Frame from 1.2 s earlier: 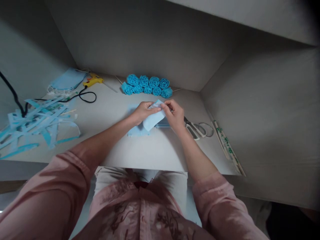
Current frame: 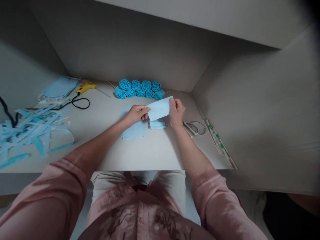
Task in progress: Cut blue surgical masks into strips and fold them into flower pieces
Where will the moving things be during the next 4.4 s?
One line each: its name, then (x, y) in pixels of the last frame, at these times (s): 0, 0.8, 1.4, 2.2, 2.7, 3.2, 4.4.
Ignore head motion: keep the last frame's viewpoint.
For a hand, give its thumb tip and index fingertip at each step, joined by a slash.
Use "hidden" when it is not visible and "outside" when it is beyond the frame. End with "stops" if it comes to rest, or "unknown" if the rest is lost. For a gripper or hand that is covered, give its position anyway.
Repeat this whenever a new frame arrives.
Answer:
light blue mask sheet: (159, 109) (152, 116) (144, 105) (146, 110) (148, 119) (160, 107) (143, 106)
left hand: (152, 109)/(146, 117) (153, 109)/(154, 107) (144, 97)/(143, 100) (146, 101)/(146, 104) (153, 111)/(151, 114) (151, 108)/(145, 112) (143, 97)/(142, 99)
right hand: (172, 98)/(170, 105) (155, 106)/(156, 110) (145, 115)/(149, 119) (148, 109)/(151, 114) (154, 106)/(154, 110) (172, 97)/(171, 103) unknown

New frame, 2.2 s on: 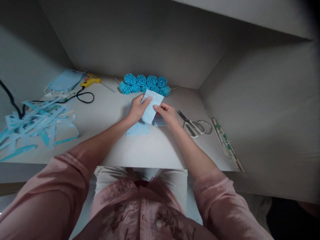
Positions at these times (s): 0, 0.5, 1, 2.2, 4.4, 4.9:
light blue mask sheet: (151, 107) (153, 116) (165, 104) (148, 102) (142, 88) (143, 90)
white-handled scissors: (190, 125) (190, 125) (190, 125) (190, 125) (164, 132) (151, 132)
left hand: (151, 97)/(151, 100) (158, 107)/(156, 111) (156, 105)/(150, 108) (148, 92)/(148, 95) (140, 80)/(143, 88) (141, 81)/(142, 86)
right hand: (154, 105)/(155, 110) (159, 102)/(160, 106) (179, 94)/(178, 100) unknown

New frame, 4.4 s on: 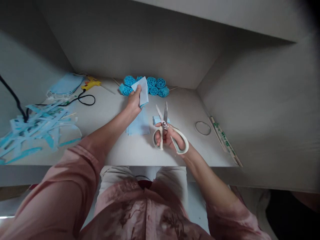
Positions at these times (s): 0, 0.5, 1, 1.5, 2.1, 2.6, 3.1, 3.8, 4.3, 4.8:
white-handled scissors: (166, 129) (154, 130) (154, 129) (154, 122) (150, 115) (150, 116) (150, 119) (153, 117) (154, 117) (157, 116)
left hand: (140, 82)/(143, 89) (140, 83)/(141, 88) (139, 84)/(141, 89) (141, 84)/(143, 89) (135, 83)/(137, 86) (135, 84)/(137, 88) (134, 82)/(137, 87) (136, 85)/(138, 88) (138, 87)/(141, 89) (141, 87)/(143, 91)
right hand: (167, 127)/(156, 127) (156, 124)/(147, 126) (157, 124)/(148, 126) (155, 115)/(147, 118) (154, 108)/(146, 113) (152, 113)/(146, 116) (155, 113)/(144, 114) (155, 113)/(146, 113) (157, 111)/(149, 114) (160, 110)/(151, 109)

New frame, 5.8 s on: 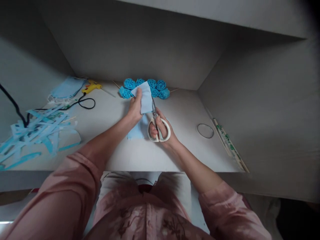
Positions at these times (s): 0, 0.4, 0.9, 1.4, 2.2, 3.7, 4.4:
light blue mask sheet: (143, 96) (142, 96) (146, 99) (147, 100) (149, 101) stops
right hand: (157, 116)/(155, 108) (159, 115)/(149, 113) (160, 113)/(151, 114) unknown

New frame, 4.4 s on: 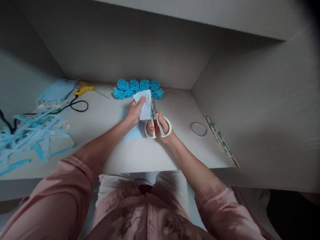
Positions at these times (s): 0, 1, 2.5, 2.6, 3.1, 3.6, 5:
left hand: (146, 94)/(145, 99) (146, 95)/(145, 100) (140, 92)/(142, 98) (139, 91)/(141, 97) (145, 94)/(145, 101) (145, 95)/(145, 102) (150, 99)/(149, 106)
right hand: (159, 110)/(149, 116) (159, 111)/(148, 113) (158, 111)/(147, 121) (158, 111)/(147, 120) (157, 112)/(148, 109) (158, 111)/(149, 111) (160, 111)/(155, 103)

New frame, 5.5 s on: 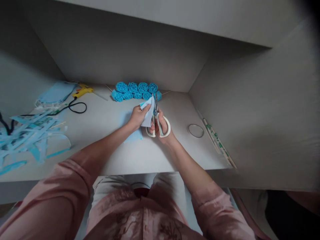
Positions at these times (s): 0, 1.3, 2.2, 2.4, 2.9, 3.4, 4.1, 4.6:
light blue mask sheet: (148, 111) (150, 112) (156, 118) (154, 118) (149, 109) (149, 113) (138, 113) (142, 119)
white-handled scissors: (157, 119) (180, 128) (181, 133) stops
blue pleated mask half: hidden hidden hidden (145, 121) (110, 120) (106, 118) stops
left hand: (152, 103)/(149, 109) (153, 105)/(151, 106) (161, 112)/(158, 114) (154, 115)/(152, 116) (119, 110)/(114, 93) (144, 117)/(142, 118) (130, 106)/(137, 105) (141, 117)/(140, 101)
right hand: (160, 111)/(152, 106) (180, 125)/(178, 121) (163, 109)/(165, 113) (163, 109)/(163, 113) (159, 105)/(157, 106) (155, 106)/(153, 106) (148, 120)/(144, 121) (145, 115)/(140, 115)

